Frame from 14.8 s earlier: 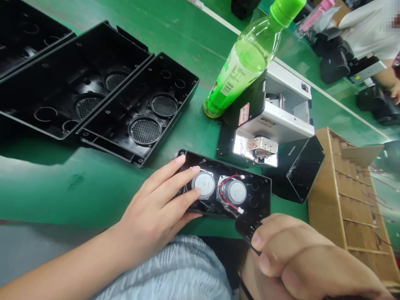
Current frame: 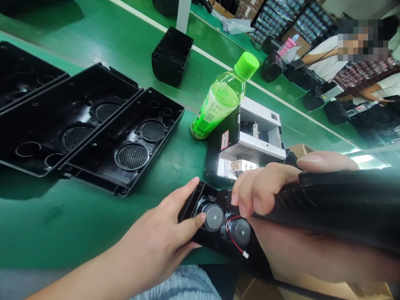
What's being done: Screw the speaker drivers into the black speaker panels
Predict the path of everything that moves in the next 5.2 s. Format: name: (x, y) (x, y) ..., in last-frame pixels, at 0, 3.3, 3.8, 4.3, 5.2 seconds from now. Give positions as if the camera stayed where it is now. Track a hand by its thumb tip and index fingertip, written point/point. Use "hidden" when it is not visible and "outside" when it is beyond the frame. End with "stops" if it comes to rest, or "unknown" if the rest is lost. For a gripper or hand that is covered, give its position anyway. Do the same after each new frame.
black speaker panel with two drivers: (226, 227) (241, 235) (236, 238) (236, 238) (221, 229)
left hand: (188, 231)/(203, 218) (222, 242)/(225, 224) (219, 261)/(221, 267) (227, 282)/(217, 224) (204, 249)/(199, 187)

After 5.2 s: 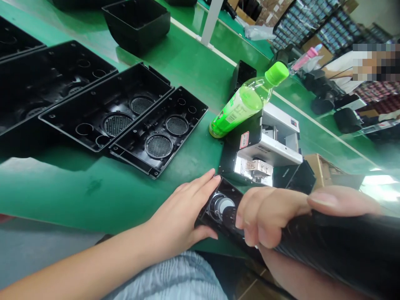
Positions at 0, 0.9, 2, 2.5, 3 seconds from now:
black electric screwdriver: (319, 243) (302, 252) hidden hidden hidden
black speaker panel with two drivers: (234, 218) (233, 217) (229, 230) (220, 224) (222, 207)
left hand: (214, 236)/(219, 178) (213, 237)/(219, 178) (218, 236)/(226, 186) (217, 232)/(225, 186) (211, 225)/(222, 179)

